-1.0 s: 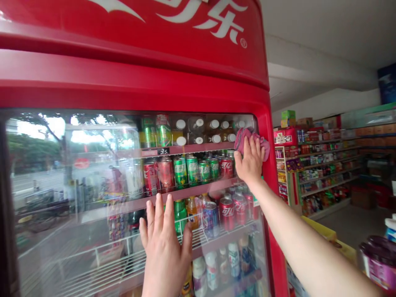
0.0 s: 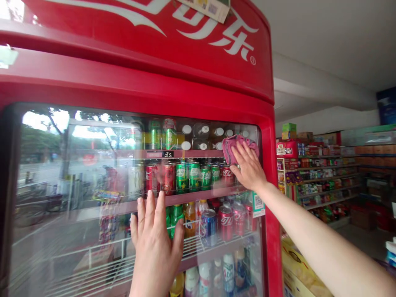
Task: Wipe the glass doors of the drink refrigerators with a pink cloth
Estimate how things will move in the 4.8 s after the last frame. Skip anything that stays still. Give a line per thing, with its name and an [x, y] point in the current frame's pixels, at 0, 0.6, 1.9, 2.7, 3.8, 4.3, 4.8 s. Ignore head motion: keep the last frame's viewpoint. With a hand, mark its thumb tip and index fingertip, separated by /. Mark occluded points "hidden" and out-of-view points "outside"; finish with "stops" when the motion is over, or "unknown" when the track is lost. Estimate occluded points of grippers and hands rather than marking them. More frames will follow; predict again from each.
pink cloth: [239, 149] [242, 139] [78, 129] [58, 234] [67, 233] [180, 196] [150, 207]
left hand: [175, 218]/[161, 192] [125, 230]/[104, 204] [19, 280]/outside outside outside [108, 286]/[88, 245] [129, 260]/[110, 227]
right hand: [232, 165]/[231, 147] [226, 133]/[240, 128] [46, 147]/[60, 121] [8, 285]/outside [24, 280]/[14, 255] [166, 217]/[169, 195] [122, 238]/[131, 207]

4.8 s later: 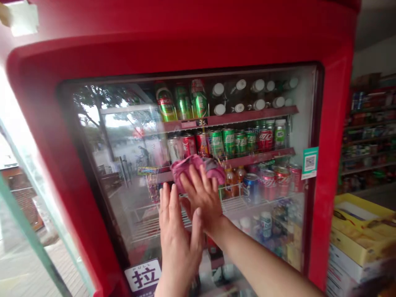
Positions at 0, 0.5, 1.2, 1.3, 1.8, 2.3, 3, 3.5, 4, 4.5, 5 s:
pink cloth: [197, 172] [240, 159] [312, 122] [309, 123] [267, 135] [313, 93] [246, 111] [282, 90] [191, 92] [102, 105] [110, 159]
left hand: [195, 211]/[174, 186] [231, 195]/[214, 170] [247, 194]/[235, 167] [244, 194]/[230, 168] [252, 182]/[238, 157] [242, 181]/[227, 155] [210, 180]/[190, 155] [171, 190]/[144, 167] [144, 205]/[112, 181] [113, 230]/[70, 205] [90, 253]/[49, 224]
right hand: [181, 195]/[182, 172] [231, 179]/[227, 161] [293, 132]/[304, 117] [291, 125]/[307, 114] [256, 154]/[253, 136] [299, 95]/[312, 84] [238, 132]/[234, 112] [263, 84]/[282, 75] [167, 101]/[180, 80] [88, 129]/[80, 107] [90, 186]/[84, 163]

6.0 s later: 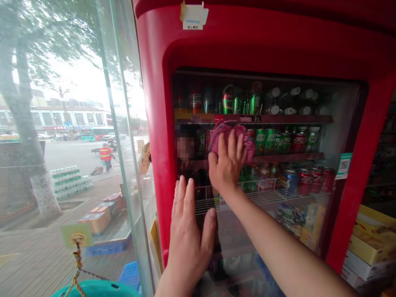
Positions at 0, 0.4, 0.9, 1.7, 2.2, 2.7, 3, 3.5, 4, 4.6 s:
pink cloth: [231, 140] [199, 166] [274, 154] [255, 152] [327, 131] [334, 118] [308, 129] [332, 93] [320, 94] [358, 86]
left hand: [207, 210]/[191, 180] [217, 200]/[199, 174] [262, 191]/[250, 167] [275, 182]/[261, 160] [289, 180]/[281, 157] [301, 159]/[302, 133] [300, 139]/[302, 113] [304, 133]/[306, 108] [313, 132]/[317, 107] [310, 133]/[313, 108]
right hand: [211, 152]/[219, 134] [193, 192]/[184, 176] [264, 170]/[263, 153] [252, 173]/[248, 156] [309, 144]/[317, 127] [311, 125]/[323, 109] [299, 146]/[297, 129] [312, 103]/[316, 88] [313, 108]/[307, 98] [347, 93]/[348, 82]

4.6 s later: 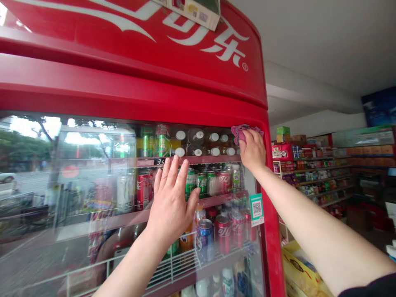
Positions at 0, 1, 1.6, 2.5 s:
pink cloth: [247, 135] [215, 111] [254, 113] [61, 86]
left hand: [194, 187]/[188, 161] [178, 193]/[171, 163] [172, 194]/[162, 164] [25, 238]/outside
right hand: [241, 140]/[242, 131] [204, 126]/[202, 104] [250, 118]/[254, 106] [33, 107]/[11, 61]

